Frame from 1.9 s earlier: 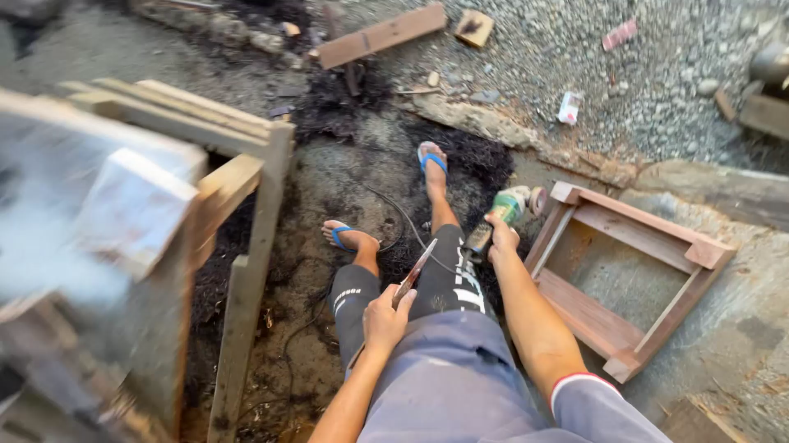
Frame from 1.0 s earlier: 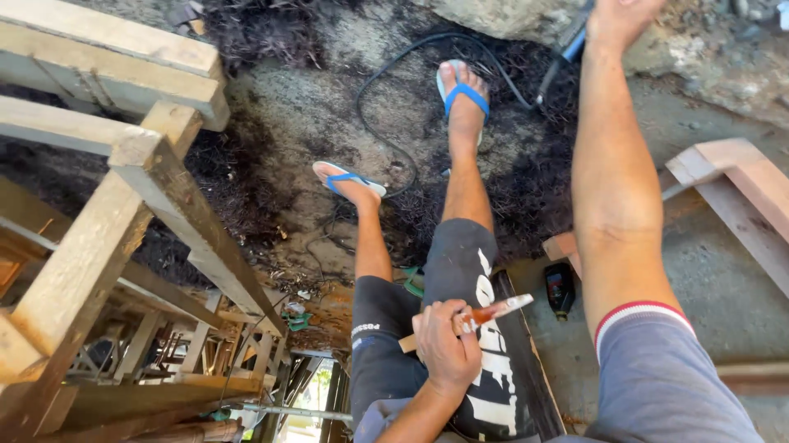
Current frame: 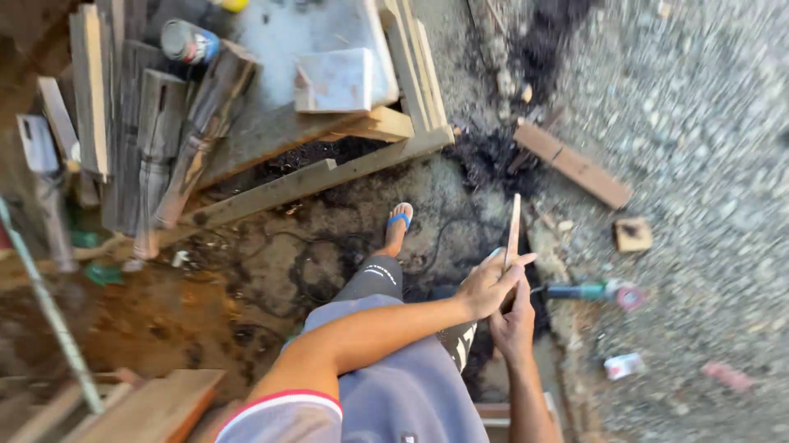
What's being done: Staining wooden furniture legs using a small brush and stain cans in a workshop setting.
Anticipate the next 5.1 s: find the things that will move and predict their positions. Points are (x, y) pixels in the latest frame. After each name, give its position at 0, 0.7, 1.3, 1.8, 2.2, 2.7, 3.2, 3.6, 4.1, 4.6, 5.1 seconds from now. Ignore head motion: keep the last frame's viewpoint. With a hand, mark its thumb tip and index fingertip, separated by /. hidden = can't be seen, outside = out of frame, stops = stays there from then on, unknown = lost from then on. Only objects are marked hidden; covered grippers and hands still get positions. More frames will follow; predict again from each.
flat wooden stirring stick: (512, 246) (535, 255) (608, 233) (576, 271) (419, 197) (405, 213) (404, 221) stops
black-handled scissors: hidden outside outside (185, 22) (185, 22) (185, 22) outside (315, 104) (361, 117) (366, 73) (358, 61)
blue-labelled can of red-brown compound: (190, 43) (190, 43) (190, 43) (190, 43) (245, 130) (348, 104) (349, 95) (349, 95) (362, 74) (394, 62) (388, 52)
yellow-labelled can: (232, 4) (231, 34) (253, 59) stops
round grey metal lid: (174, 38) (174, 38) (174, 38) (174, 38) (238, 129) (346, 103) (349, 93) (349, 93) (361, 72) (394, 60) (388, 49)
round metal lid with yellowish underside: hidden (202, 32) (238, 56) stops
left hand: (517, 270)/(528, 259) (262, 47)/(217, 21) (417, 14)/outside (220, 110)/(190, 91) (273, 137)/(221, 100) (380, 120)/(362, 69) (390, 4)/outside (421, 109)/(423, 102) (397, 110)/(364, 45) (420, 93)/(397, 39) (409, 78)/(393, 29)
right hand: (485, 304)/(512, 270) (533, 301)/(531, 292) (594, 298)/(594, 288) (547, 283)/(550, 253) (456, 211)/(458, 189) (422, 216)/(431, 196) (419, 204)/(427, 179) (489, 86)/(504, 59) (425, 94)/(426, 67) (432, 67)/(440, 74) (440, 74)/(450, 83)

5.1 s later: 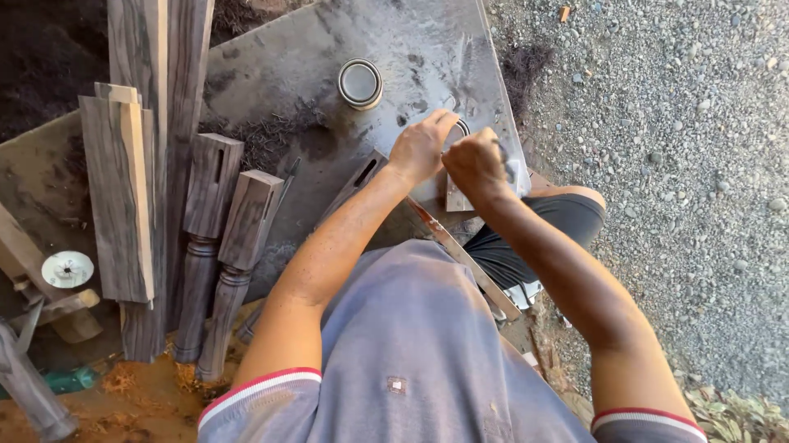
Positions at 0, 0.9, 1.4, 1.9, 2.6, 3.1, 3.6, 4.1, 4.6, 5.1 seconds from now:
black-handled scissors: (503, 158) (528, 146) (521, 140) (516, 134) (490, 154) (497, 148) (490, 157) (494, 148) (519, 108) (508, 100)
blue-labelled can of red-brown compound: (455, 134) (448, 144) (446, 148) (442, 158) (434, 147) (434, 148) (435, 148) (442, 146) stops
yellow-labelled can: (360, 85) (360, 85) (360, 85) (360, 85) (360, 85) (360, 85) (360, 85) (360, 85) (408, 82) (434, 94)
round grey metal lid: (456, 133) (448, 143) (446, 147) (443, 156) (434, 146) (434, 147) (435, 147) (443, 144) stops
round metal lid with yellowish underside: (359, 82) (359, 82) (359, 82) (359, 82) (359, 82) (359, 82) (359, 82) (359, 82) (409, 80) (435, 91)
left hand: (451, 153)/(455, 118) (453, 174)/(447, 116) (450, 173)/(445, 124) (443, 176)/(443, 128) (443, 177)/(422, 122) (442, 175)/(422, 123) (443, 175)/(422, 120) (449, 174)/(444, 116) (413, 105)/(396, 52) (439, 119)/(425, 62)
right hand: (470, 157)/(476, 167) (483, 139)/(485, 150) (480, 137)/(491, 150) (473, 139)/(476, 141) (467, 147)/(470, 144) (466, 150)/(473, 145) (471, 153)/(477, 149) (473, 149)/(478, 143) (473, 103)/(480, 99) (459, 101)/(470, 97)

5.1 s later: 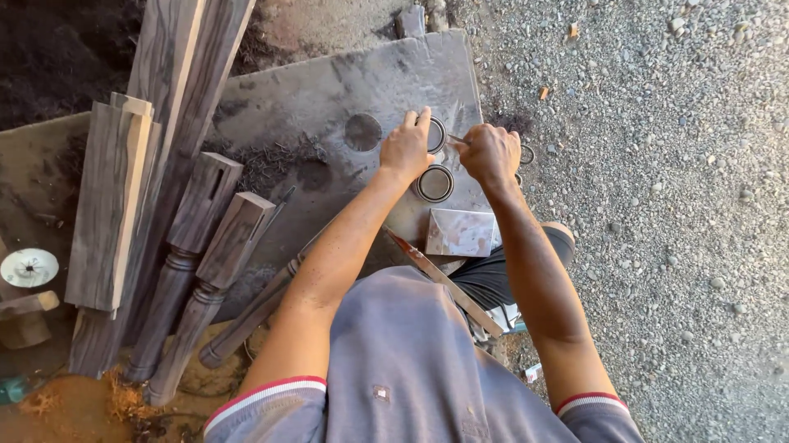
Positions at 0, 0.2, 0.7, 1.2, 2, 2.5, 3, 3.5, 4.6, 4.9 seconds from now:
flat wooden stirring stick: (438, 292) (438, 292) (438, 292) (438, 292) (483, 285) (509, 305) (503, 309) (488, 290) (554, 277) (540, 259)
black-handled scissors: (497, 150) (491, 148) (470, 165) (463, 168) (473, 154) stops
blue-labelled can of red-brown compound: (434, 185) (434, 185) (434, 185) (434, 185) (434, 185) (430, 165) (398, 166) (429, 160) (449, 166) (449, 168)
yellow-labelled can: (430, 137) (429, 137) (432, 138) (430, 112) stops
round grey metal lid: (435, 183) (435, 183) (435, 183) (435, 183) (435, 183) (413, 171) (391, 160) hidden (432, 160) (430, 163)
round metal lid with yellowish underside: (432, 134) (430, 135) (431, 131) (375, 113) (357, 126) stops
left hand: (433, 159)/(425, 108) (436, 159)/(423, 108) (438, 153)/(438, 114) (393, 113)/(383, 98) (429, 192)/(429, 169) (431, 195)/(453, 163) (387, 185)/(410, 141) (409, 179)/(439, 140) (438, 156)/(456, 153) (436, 156)/(457, 153)
right hand: (452, 145)/(463, 143) (450, 146)/(462, 146) (456, 149)/(456, 151) (459, 143)/(459, 137) (469, 306)/(470, 299) (486, 310)/(487, 296) (474, 308)/(470, 297) (456, 288)/(464, 276) (508, 241)/(505, 208) (494, 242)/(494, 218)

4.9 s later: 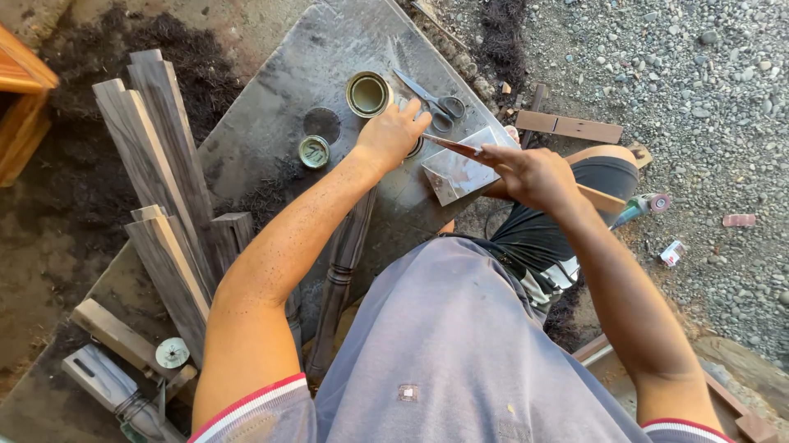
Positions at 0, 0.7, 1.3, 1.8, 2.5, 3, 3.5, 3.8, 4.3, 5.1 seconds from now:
flat wooden stirring stick: (518, 170) (476, 191) (474, 193) (479, 123) (415, 104) (420, 115) (443, 136) (546, 183) (549, 166) (529, 201)
blue-labelled can of red-brown compound: (409, 140) (414, 136) (416, 135) (412, 146) (400, 191) (408, 176) (385, 157) (385, 157) (385, 157) (421, 140)
round grey metal lid: (411, 141) (411, 137) (410, 132) (414, 141) (420, 152) (413, 161) (350, 163) (310, 153) (333, 156) (333, 178)
left hand: (406, 135)/(419, 121) (403, 149)/(423, 116) (400, 155)/(421, 105) (417, 153)/(421, 126) (426, 145)/(428, 132) (408, 159)/(414, 146) (358, 158)/(340, 147) (288, 142)/(293, 132) (347, 134)/(327, 122) (434, 162)/(408, 121)
right hand: (493, 175)/(481, 154) (480, 196)/(474, 175) (472, 199)/(469, 176) (447, 191)/(461, 134) (401, 187)/(415, 146) (398, 174)/(413, 144) (434, 163)/(440, 130) (531, 173)/(551, 137) (540, 170)/(537, 160) (526, 203)/(509, 178)

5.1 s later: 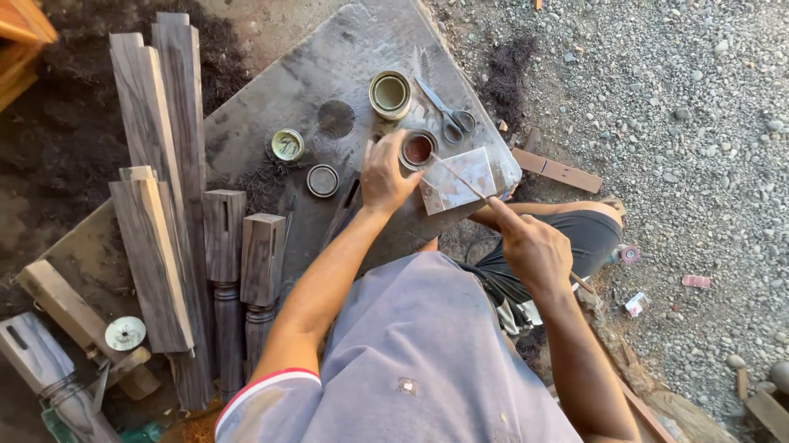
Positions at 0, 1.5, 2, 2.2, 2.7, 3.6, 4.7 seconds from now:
flat wooden stirring stick: (508, 219) (492, 211) (501, 201) (507, 200) (500, 220) (478, 219) (502, 226)
blue-labelled can of red-brown compound: (418, 150) (455, 152) (456, 159) (458, 158) (457, 160) (449, 157) (436, 156)
left hand: (422, 173)/(401, 131) (419, 173)/(429, 133) (414, 172)/(430, 138) (418, 172)/(430, 134) (421, 176)/(435, 139) (419, 172)/(439, 142) (421, 176)/(425, 137)
right hand: (506, 220)/(493, 196) (475, 206)/(470, 178) (471, 189)/(467, 171) (476, 190)/(481, 189) (478, 210)/(481, 201) (461, 198)/(465, 196) (482, 222)/(480, 211)

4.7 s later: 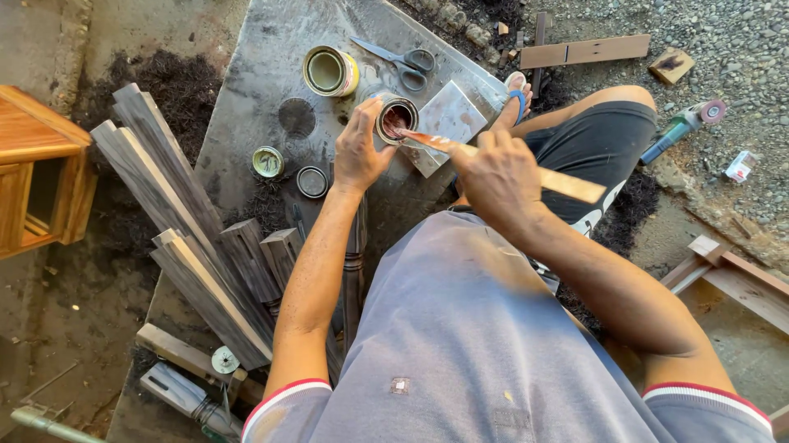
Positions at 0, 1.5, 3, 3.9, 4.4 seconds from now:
flat wooden stirring stick: (493, 162) (486, 166) (522, 138) (508, 129) (515, 123)
blue-labelled can of red-brown compound: (393, 119) (397, 121) (376, 123) stops
left hand: (398, 142)/(380, 103) (401, 144)/(384, 106) (387, 143)/(343, 117) (432, 169)/(430, 148) (422, 183)/(417, 166)
right hand: (470, 167)/(464, 156) (481, 168)/(468, 153) (534, 150)/(522, 128) (517, 141)/(506, 117) (519, 136)/(509, 115)

